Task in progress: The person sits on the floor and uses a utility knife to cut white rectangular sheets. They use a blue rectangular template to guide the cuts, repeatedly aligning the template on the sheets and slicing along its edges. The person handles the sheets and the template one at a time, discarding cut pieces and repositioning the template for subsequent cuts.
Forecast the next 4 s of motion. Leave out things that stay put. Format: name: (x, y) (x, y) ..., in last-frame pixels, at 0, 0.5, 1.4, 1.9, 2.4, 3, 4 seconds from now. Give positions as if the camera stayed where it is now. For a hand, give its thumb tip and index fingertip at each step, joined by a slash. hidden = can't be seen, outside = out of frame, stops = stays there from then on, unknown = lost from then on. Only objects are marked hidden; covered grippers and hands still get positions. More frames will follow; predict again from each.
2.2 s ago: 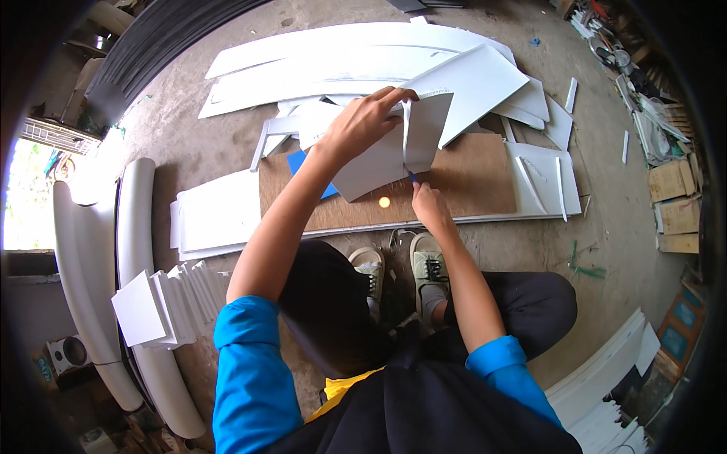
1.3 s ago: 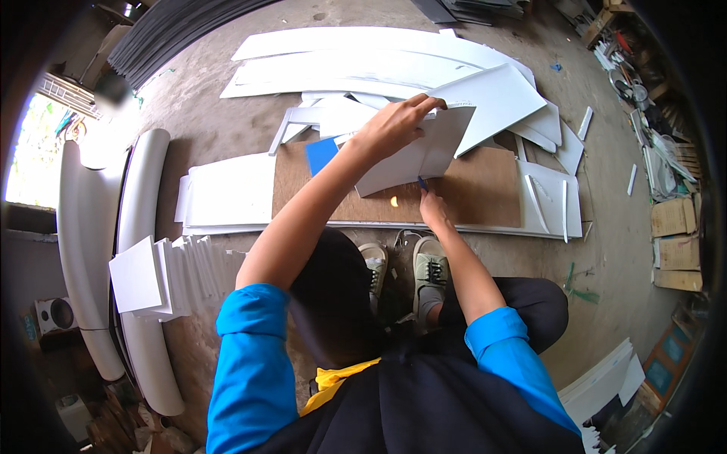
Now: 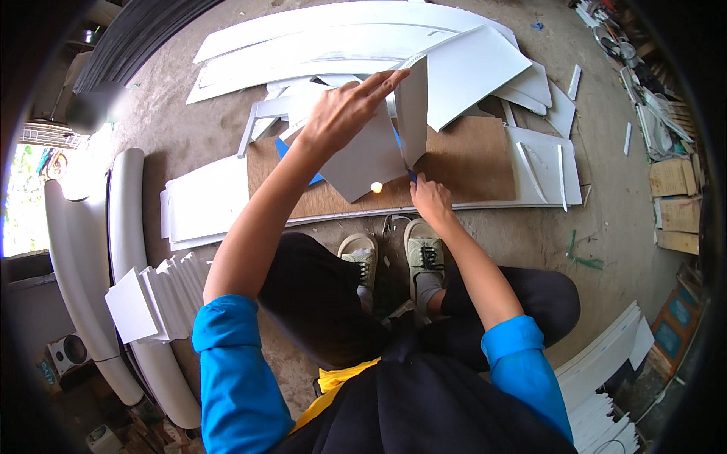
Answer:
blue utility knife: (412, 177) (403, 168) (425, 183) (518, 94) (471, 63) (450, 44) (432, 51)
white rectangular foam sheet: (358, 153) (354, 140) (364, 151) (354, 101) (351, 134) (365, 90) (337, 150)
narrow white foam strip: (412, 110) (417, 111) (448, 119) (488, 58) (378, 57) (371, 7) (365, 35)
left hand: (368, 102)/(405, 69) (382, 109)/(416, 91) (380, 97)/(421, 76) (271, 67)/(268, 56) (293, 78)/(266, 61) (378, 75)/(367, 57) (368, 94)/(359, 87)
right hand: (411, 183)/(421, 182) (401, 175)/(412, 174) (426, 188)/(434, 186) (505, 73)/(505, 82) (434, 52)/(437, 51) (409, 29)/(419, 28) (397, 51)/(411, 46)

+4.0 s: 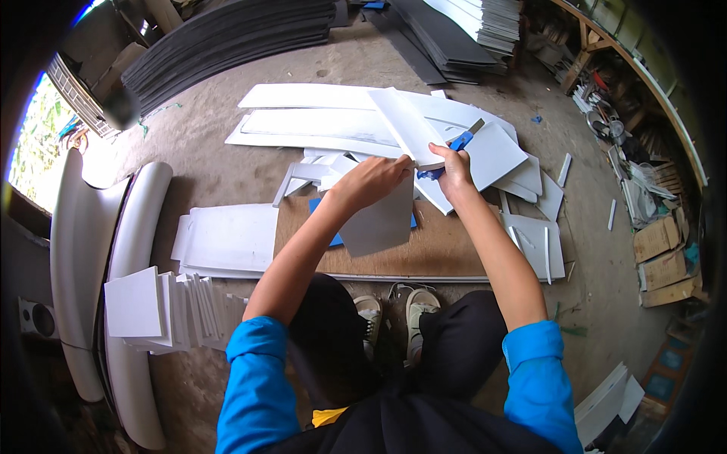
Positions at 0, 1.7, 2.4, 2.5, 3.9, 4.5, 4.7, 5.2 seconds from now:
blue utility knife: (454, 146) (472, 148) (460, 219) (459, 223) (483, 141) (471, 131) (465, 140) (451, 140)
white rectangular foam sheet: (377, 213) (407, 127) (412, 212) (412, 214) (404, 114) (382, 100) (350, 103) (357, 105)
narrow white foam strip: (407, 126) hidden (408, 155) stops
left hand: (409, 174)/(402, 168) (423, 200)/(424, 182) (411, 237)/(396, 228) (413, 242)/(397, 234) (439, 189)/(427, 160) (402, 145)/(406, 143) (387, 140)/(400, 144) (386, 135)/(395, 139)
right hand: (431, 144)/(439, 141) (450, 153)/(459, 141) (455, 228)/(456, 224) (455, 233)/(457, 229) (455, 145)/(467, 143) (455, 132)/(451, 135) (460, 138)/(454, 150) (451, 141)/(448, 161)

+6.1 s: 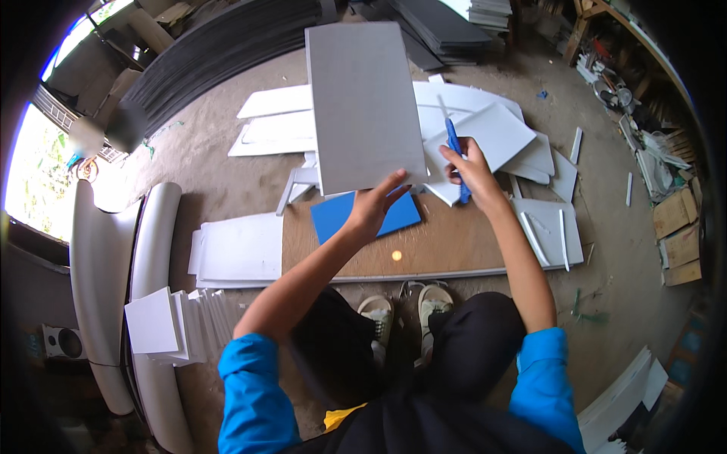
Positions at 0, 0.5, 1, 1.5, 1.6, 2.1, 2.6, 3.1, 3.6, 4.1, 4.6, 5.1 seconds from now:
blue utility knife: (454, 145) (485, 243) (462, 251) (467, 251) (463, 250) (455, 248) (451, 246) (450, 247) (452, 241) (456, 255) stops
white rectangular foam sheet: (363, 108) (395, 212) (398, 208) (406, 217) (404, 215) stops
left hand: (400, 172)/(392, 162) (423, 242)/(415, 242) (424, 252)/(414, 227) (434, 266)/(443, 233) (440, 260)/(443, 232) (440, 252)/(441, 225) unknown
right hand: (442, 148)/(450, 149) (484, 246)/(482, 266) (460, 257)/(463, 264) (463, 258)/(468, 260) (463, 255)/(469, 255) (456, 258)/(463, 255) (452, 255)/(460, 251) (452, 255)/(460, 253) (454, 252)/(460, 251) (458, 264)/(464, 261) stops

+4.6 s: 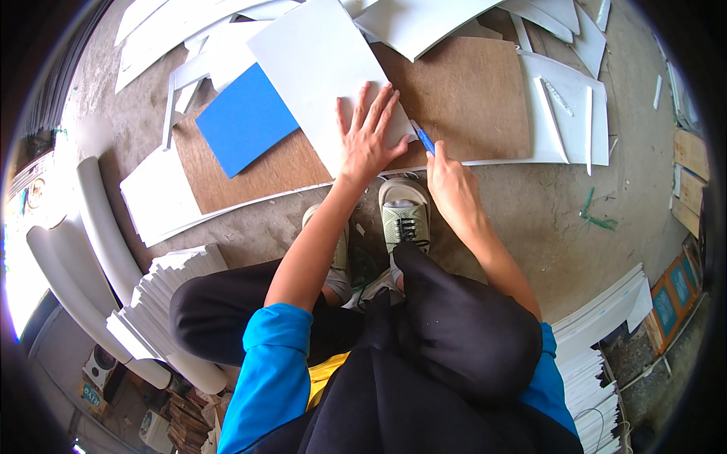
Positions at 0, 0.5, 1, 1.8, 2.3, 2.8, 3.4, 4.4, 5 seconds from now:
blue utility knife: (426, 141) (422, 137) (416, 120) (429, 146) (421, 123) (421, 123) (422, 123) (422, 135) (421, 128)
right hand: (429, 158)/(441, 149) (425, 153)/(436, 140) (423, 132)/(427, 129) (432, 154)/(439, 150) (424, 132)/(433, 133) (424, 130)/(432, 132) (426, 130)/(433, 131) (424, 143)/(432, 144) (424, 137)/(431, 130)

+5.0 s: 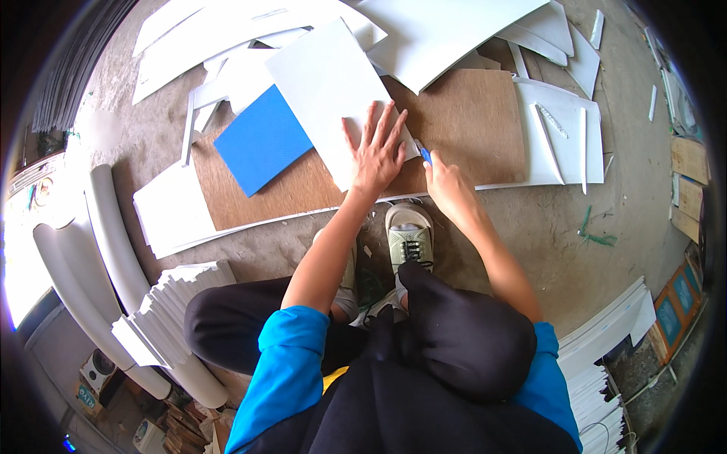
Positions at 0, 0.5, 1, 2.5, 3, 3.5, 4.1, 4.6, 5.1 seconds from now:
blue utility knife: (426, 155) (422, 151) (436, 175) (259, 17) (241, 65) (287, 40) (333, 26) (347, 82) (334, 105)
white rectangular foam sheet: (341, 102) (342, 102) (343, 102) hidden (63, 108) (103, 69) (169, 39) (161, 61) (244, 166)
left hand: (401, 146)/(406, 113) (403, 146)/(407, 112) (414, 154)/(404, 111) (89, 164)/(107, 154) (103, 181)/(120, 168) (119, 168)/(131, 158) (160, 134)/(159, 147) (160, 145)/(179, 139) (241, 148)/(184, 108)
right hand: (429, 164)/(435, 158) (423, 157)/(430, 159) (437, 184)/(444, 176) (196, 88)/(241, 20) (204, 132)/(225, 70) (274, 104)/(296, 52) (336, 78)/(358, 38) (272, 107)/(325, 58) (341, 124)/(349, 86)

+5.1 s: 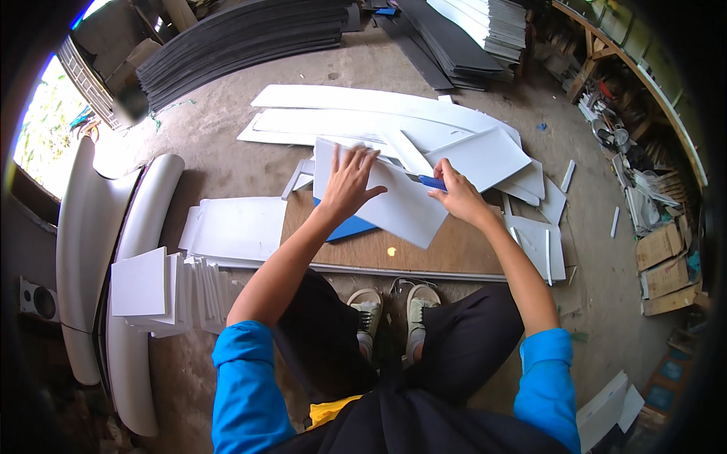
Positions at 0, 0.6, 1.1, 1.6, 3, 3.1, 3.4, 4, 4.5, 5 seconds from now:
blue utility knife: (432, 182) (470, 193) (436, 176) (441, 169) (500, 186) (504, 189) (489, 173) (470, 172) (513, 164) (458, 173)
white rectangular foam sheet: (381, 193) (392, 201) (396, 197) (400, 196) (420, 219) (419, 217) (409, 220) (411, 237) (412, 249) (399, 243)
left hand: (382, 185)/(376, 150) (389, 185)/(384, 173) (400, 191)/(395, 172) (404, 192)/(403, 173) (420, 213)/(419, 193) (420, 211)/(418, 191) (413, 211)/(411, 194) (420, 226)/(420, 207) (422, 235)/(422, 217) (413, 226)/(412, 207)
right hand: (431, 191)/(440, 175) (467, 181)/(463, 170) (435, 178)/(442, 174) (439, 171)/(450, 174) (492, 180)/(500, 193) (496, 184)/(502, 198) (475, 178)/(483, 177) (463, 184)/(472, 177) (494, 171)/(503, 169) (447, 190)/(458, 182)

